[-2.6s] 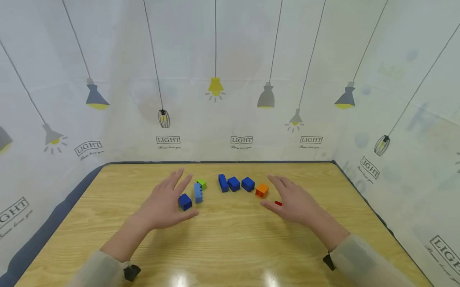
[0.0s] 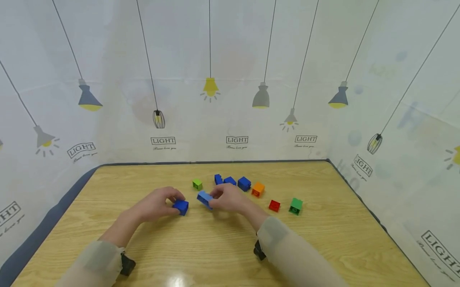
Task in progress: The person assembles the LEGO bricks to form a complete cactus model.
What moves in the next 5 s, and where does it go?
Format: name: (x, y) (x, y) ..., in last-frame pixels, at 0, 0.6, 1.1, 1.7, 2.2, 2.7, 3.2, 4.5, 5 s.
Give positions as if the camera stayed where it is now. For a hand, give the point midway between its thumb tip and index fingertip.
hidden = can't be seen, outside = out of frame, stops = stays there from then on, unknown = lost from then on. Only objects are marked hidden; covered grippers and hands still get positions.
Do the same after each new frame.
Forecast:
dark blue square brick: (181, 207) (196, 208) (211, 214) (220, 221) (226, 222) (225, 223) (225, 223) (226, 227) (226, 228)
light blue long brick: (206, 199) (234, 200) (246, 202) (249, 205) (247, 205) (246, 206) (240, 209) (231, 216) (231, 216)
left hand: (186, 203) (201, 205) (215, 210) (226, 218) (231, 219) (226, 218) stops
right hand: (211, 198) (236, 200) (248, 201) (250, 203) (246, 201) (243, 201) (237, 204) (227, 211) (228, 212)

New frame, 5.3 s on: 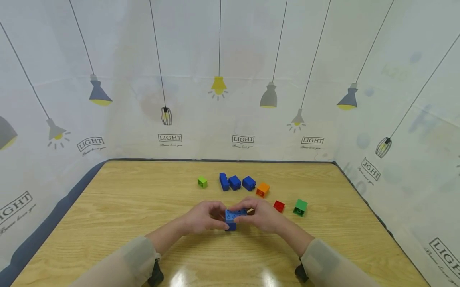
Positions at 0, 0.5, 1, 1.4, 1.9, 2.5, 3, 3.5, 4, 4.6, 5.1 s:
left hand: (229, 217) (229, 212) (229, 212) (229, 213) (229, 212) (229, 212) (228, 212) (224, 208) (205, 187) (204, 178) (206, 179)

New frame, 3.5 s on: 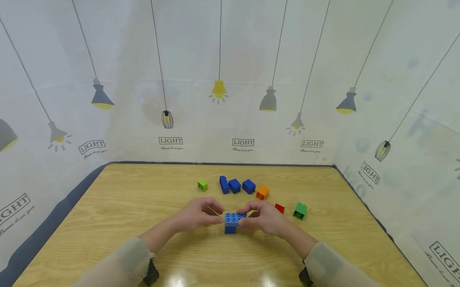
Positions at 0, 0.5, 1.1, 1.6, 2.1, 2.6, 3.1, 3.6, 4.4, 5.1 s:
lime green square brick: (203, 185) (203, 185) (202, 184) (202, 184) (205, 189) (212, 192) (220, 200) (229, 212) (230, 214) (231, 215)
left hand: (224, 211) (205, 190) (204, 180) (206, 181) (207, 185) (213, 190) (220, 199) (227, 209) (230, 211) (233, 209)

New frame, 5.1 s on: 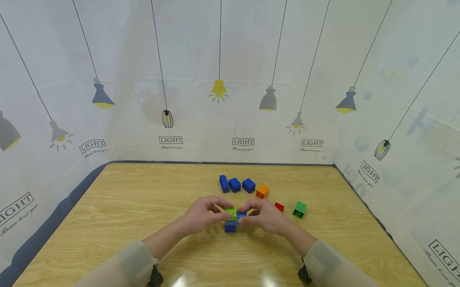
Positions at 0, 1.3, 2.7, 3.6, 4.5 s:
left hand: (233, 207) (234, 210) (233, 210) (225, 188) (227, 179)

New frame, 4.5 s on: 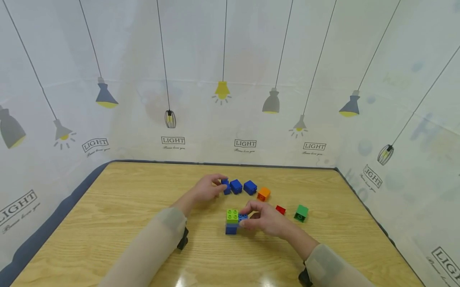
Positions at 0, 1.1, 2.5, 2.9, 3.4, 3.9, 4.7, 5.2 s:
dark blue long brick: (226, 187) (215, 187) (213, 190) (213, 191) (216, 196) (223, 205) (226, 211) (226, 210)
left hand: (228, 180) (219, 187) (218, 185) (223, 190) (226, 194) (231, 202) (235, 207) (235, 207)

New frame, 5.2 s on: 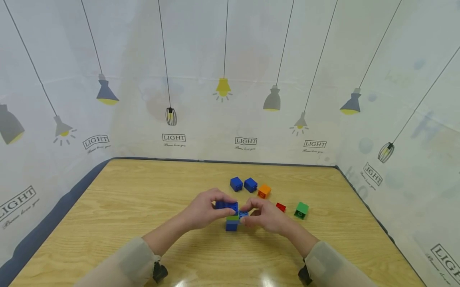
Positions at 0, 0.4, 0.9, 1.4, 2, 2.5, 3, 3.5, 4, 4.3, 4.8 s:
left hand: (236, 205) (236, 205) (237, 206) (237, 206) (237, 206) (237, 206) (237, 207) (237, 206) (232, 189) (230, 184) (235, 181)

